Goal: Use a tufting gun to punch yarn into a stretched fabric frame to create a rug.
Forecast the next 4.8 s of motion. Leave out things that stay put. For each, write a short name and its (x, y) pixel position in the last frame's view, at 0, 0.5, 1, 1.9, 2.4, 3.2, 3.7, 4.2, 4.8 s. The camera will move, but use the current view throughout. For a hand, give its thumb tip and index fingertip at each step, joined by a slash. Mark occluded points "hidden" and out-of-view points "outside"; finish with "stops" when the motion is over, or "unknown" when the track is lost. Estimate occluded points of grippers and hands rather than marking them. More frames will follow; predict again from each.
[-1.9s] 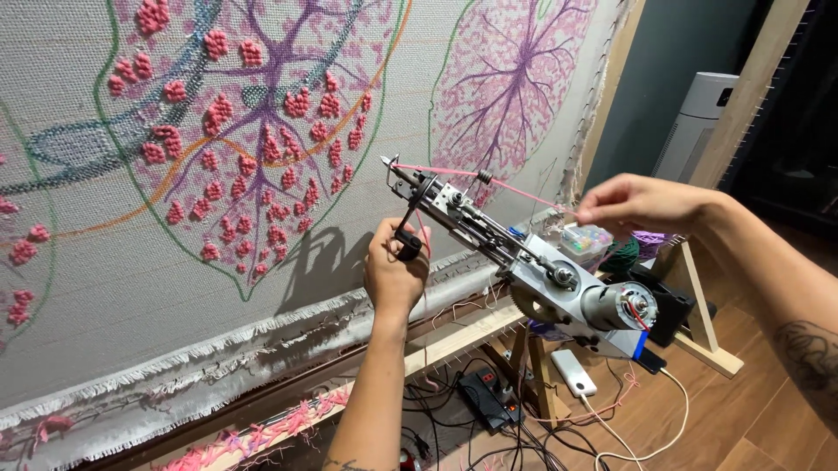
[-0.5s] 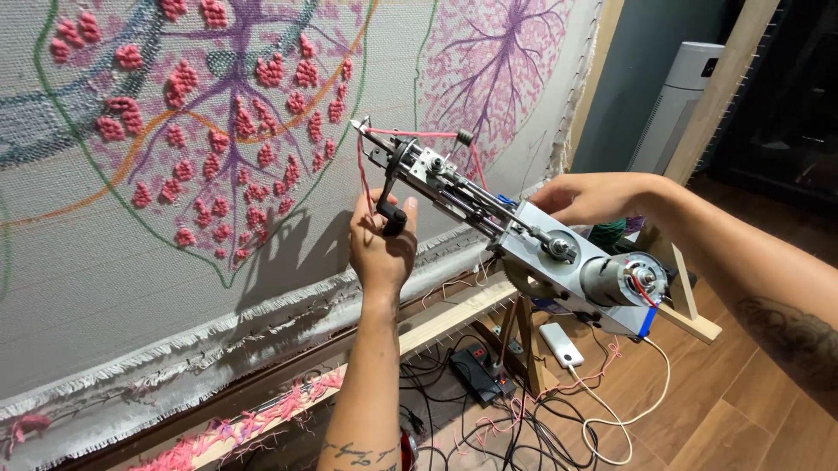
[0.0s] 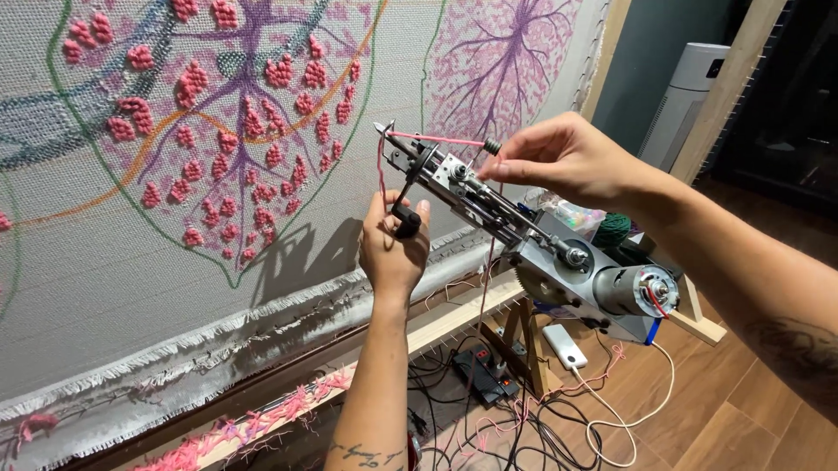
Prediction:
silver and blue tufting gun: (530, 249) (531, 247) (542, 246) (601, 234) (658, 231) (619, 234) (589, 230) (592, 218) (646, 210)
pink yarn strand: (499, 162) (516, 167) (501, 166) (529, 156) (586, 154) (545, 168) (520, 165) (519, 149) (562, 153)
left hand: (428, 204)/(406, 209) (424, 203)/(402, 207) (437, 208)/(417, 214) (505, 217)/(494, 225) (548, 227)/(540, 248) (518, 238)/(515, 255) (495, 228)/(492, 246) (489, 221)/(488, 232) (547, 235)/(555, 242)
right hand: (504, 170)/(486, 169) (530, 188)/(519, 191) (574, 207)/(544, 198) (643, 293)/(644, 294) (690, 293)/(678, 292) (648, 292)/(630, 282) (610, 282)/(609, 284) (613, 271)/(609, 273) (679, 270)/(672, 264)

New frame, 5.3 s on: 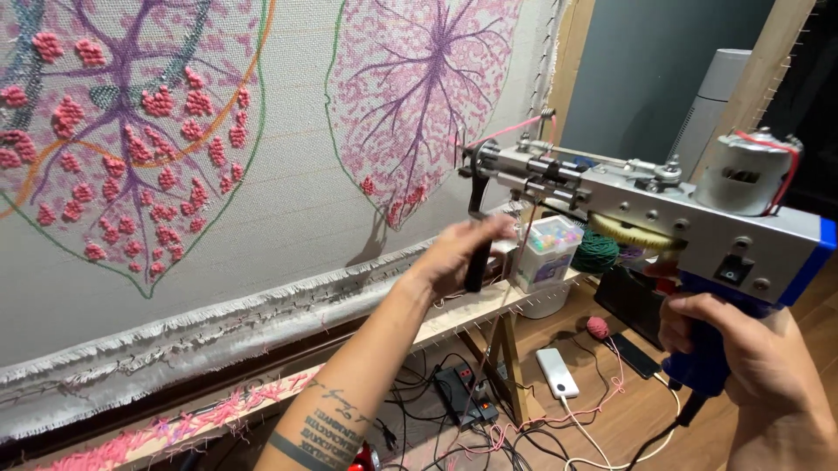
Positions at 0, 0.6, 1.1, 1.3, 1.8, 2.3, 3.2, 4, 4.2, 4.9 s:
silver and blue tufting gun: (655, 216) (642, 217) (624, 235) (622, 245) (609, 250) (606, 249) (591, 250) (590, 249) (583, 247) (543, 246)
pink yarn strand: (542, 131) (544, 138) (529, 160) (527, 165) (517, 176) (507, 177) (502, 185) (500, 189) (497, 190) (479, 183)
left hand: (501, 230)/(510, 243) (434, 205)/(441, 206) (509, 263)/(521, 237) (514, 268)/(527, 255) (499, 265)/(514, 265) (498, 268)/(512, 266) (490, 270)/(490, 266) (481, 266)/(490, 269) (476, 265)/(484, 269) (444, 246)/(443, 262)
right hand: (685, 303)/(679, 306) (674, 300)/(674, 300) (671, 318)/(642, 298) (672, 329)/(641, 307) (658, 334)/(622, 308) (652, 332)/(623, 310) (626, 323)/(624, 323) (629, 322)/(629, 326) (620, 320)/(618, 315) (557, 311)/(556, 314)

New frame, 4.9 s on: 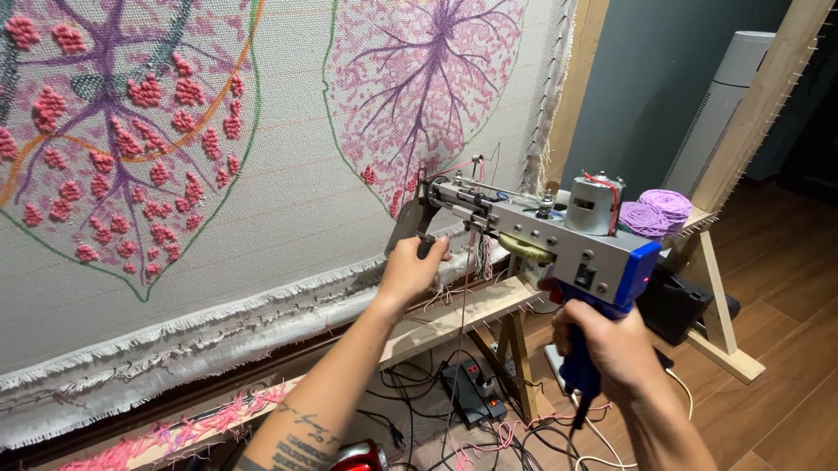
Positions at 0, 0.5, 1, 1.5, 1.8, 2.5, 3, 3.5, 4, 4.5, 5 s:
silver and blue tufting gun: (550, 238) (536, 236) (572, 231) (619, 233) (618, 235) (613, 238) (588, 242) (553, 238) (536, 231) (552, 228) (614, 227)
pink yarn strand: (482, 173) (475, 169) (499, 167) (532, 158) (531, 157) (520, 161) (502, 177) (486, 171) (482, 171) (490, 163) (523, 161)
left hand: (446, 239)/(445, 256) (438, 233)/(433, 255) (468, 239)/(475, 234) (509, 246)/(515, 253) (507, 236)/(518, 241) (504, 241)/(515, 242) (492, 263)/(502, 265) (473, 242)/(478, 246) (449, 237)/(448, 237) (461, 234)/(464, 231) (508, 251)/(523, 245)
right hand: (566, 307)/(564, 310) (548, 302)/(533, 296) (599, 309)/(596, 318) (654, 322)/(654, 314) (653, 324)/(632, 311) (647, 326)/(613, 299) (622, 322)/(600, 308) (578, 309)/(578, 309) (545, 300)/(532, 290) (569, 300)/(572, 303) (653, 314)/(659, 311)

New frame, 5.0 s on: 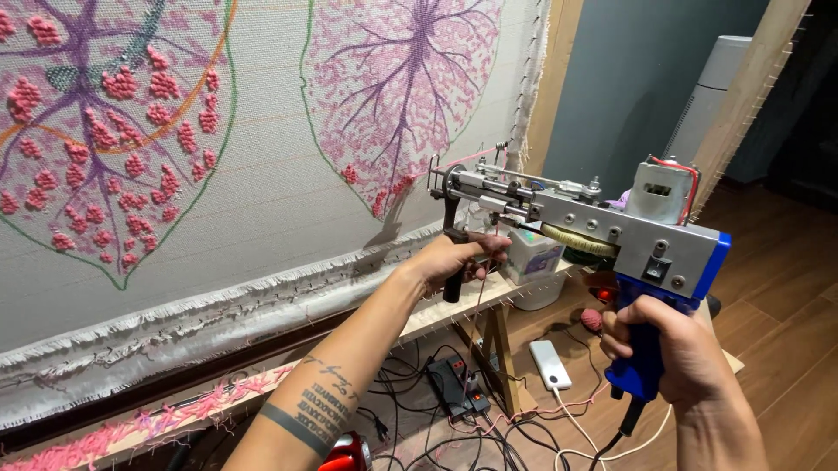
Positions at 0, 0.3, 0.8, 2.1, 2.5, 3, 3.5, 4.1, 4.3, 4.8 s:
silver and blue tufting gun: (592, 225) (612, 220) (578, 233) (526, 223) (567, 219) (615, 215) (573, 231) (531, 224) (527, 223) (567, 218)
pink yarn strand: (505, 161) (517, 149) (495, 169) (476, 153) (486, 155) (518, 142) (492, 168) (470, 164) (474, 161) (494, 157)
left hand: (492, 248)/(508, 243) (503, 241)/(513, 241) (488, 253)/(498, 257) (443, 227)/(441, 230) (481, 237)/(488, 224) (508, 248)/(515, 250) (490, 253)/(498, 253) (458, 239)/(457, 242) (454, 235)/(458, 234) (488, 233)/(489, 220)
right hand: (625, 309)/(631, 307) (645, 309)/(647, 312) (608, 312)/(610, 310) (540, 285)/(532, 281) (595, 299)/(593, 294) (650, 305)/(648, 304) (609, 310)/(594, 296) (545, 290)/(542, 288) (540, 286)/(528, 279) (597, 296)/(596, 293)

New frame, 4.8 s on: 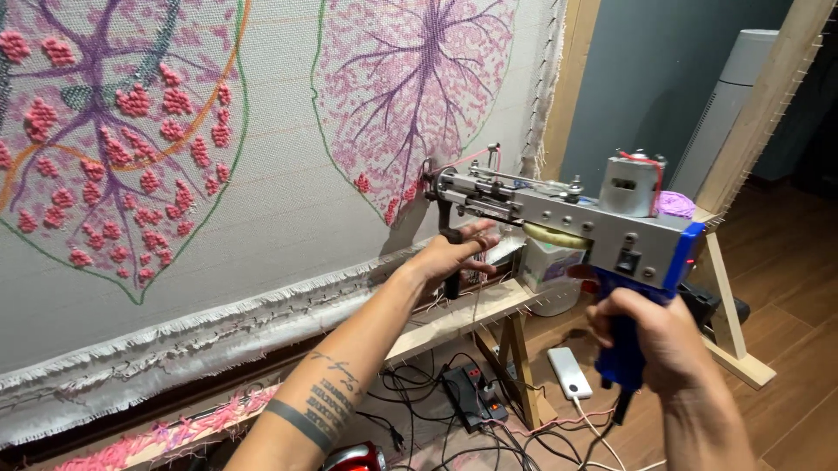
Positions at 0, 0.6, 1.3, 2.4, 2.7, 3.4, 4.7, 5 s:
silver and blue tufting gun: (574, 222) (632, 222) (639, 222) (577, 229) (546, 230) (530, 222) (656, 206) (684, 193)
pink yarn strand: (498, 161) (535, 148) (542, 137) (498, 169) (479, 165) (474, 155) (566, 120) (606, 101)
left hand: (493, 238)/(494, 225) (523, 249)/(532, 251) (529, 228)/(531, 237) (497, 246)/(505, 247) (482, 235)/(483, 240) (471, 223)/(470, 228) (517, 221)/(518, 223) (428, 202)/(417, 193)
right hand: (607, 304)/(606, 300) (680, 315)/(655, 289) (680, 317)/(643, 292) (612, 311)/(606, 305) (572, 302)/(566, 297) (549, 286)/(551, 294) (694, 304)/(688, 295) (711, 297)/(700, 299)

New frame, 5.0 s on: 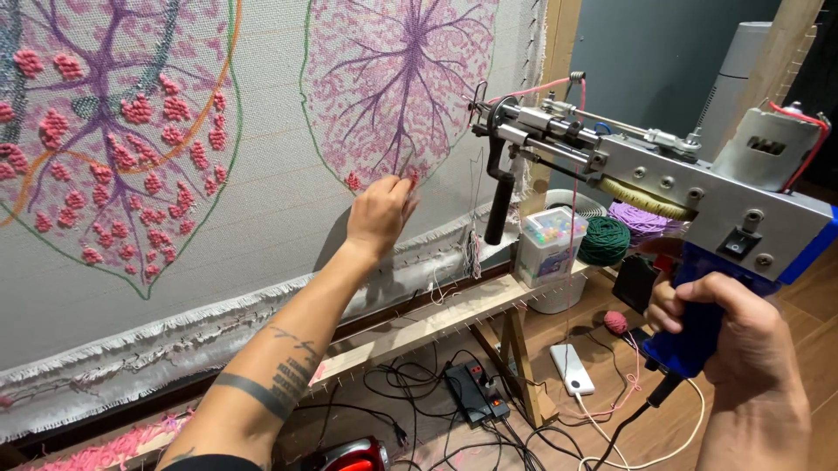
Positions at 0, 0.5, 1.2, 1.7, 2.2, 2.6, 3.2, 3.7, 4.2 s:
silver and blue tufting gun: (661, 183) (649, 184) (638, 185) (635, 184) (639, 183) (635, 210) (599, 242) (606, 245) (607, 246)
pink yarn strand: (583, 96) (571, 98) (558, 103) (554, 104) (561, 105) (536, 139) (507, 173) (517, 166) (516, 167)
left hand: (420, 199)/(409, 191) (433, 216)/(424, 203) (429, 208)/(421, 197) (411, 179)/(402, 179) (398, 172)/(396, 166) (450, 222)/(447, 216) (489, 263)/(501, 254) (485, 261)/(501, 253) (484, 269)/(505, 258)
right hand: (689, 284)/(679, 287) (676, 287)/(659, 272) (671, 292)/(654, 287) (667, 291)/(650, 281) (671, 289)/(653, 274) (688, 303)/(668, 289) (646, 313)/(619, 296) (659, 320)/(627, 303) (668, 323)/(637, 300)

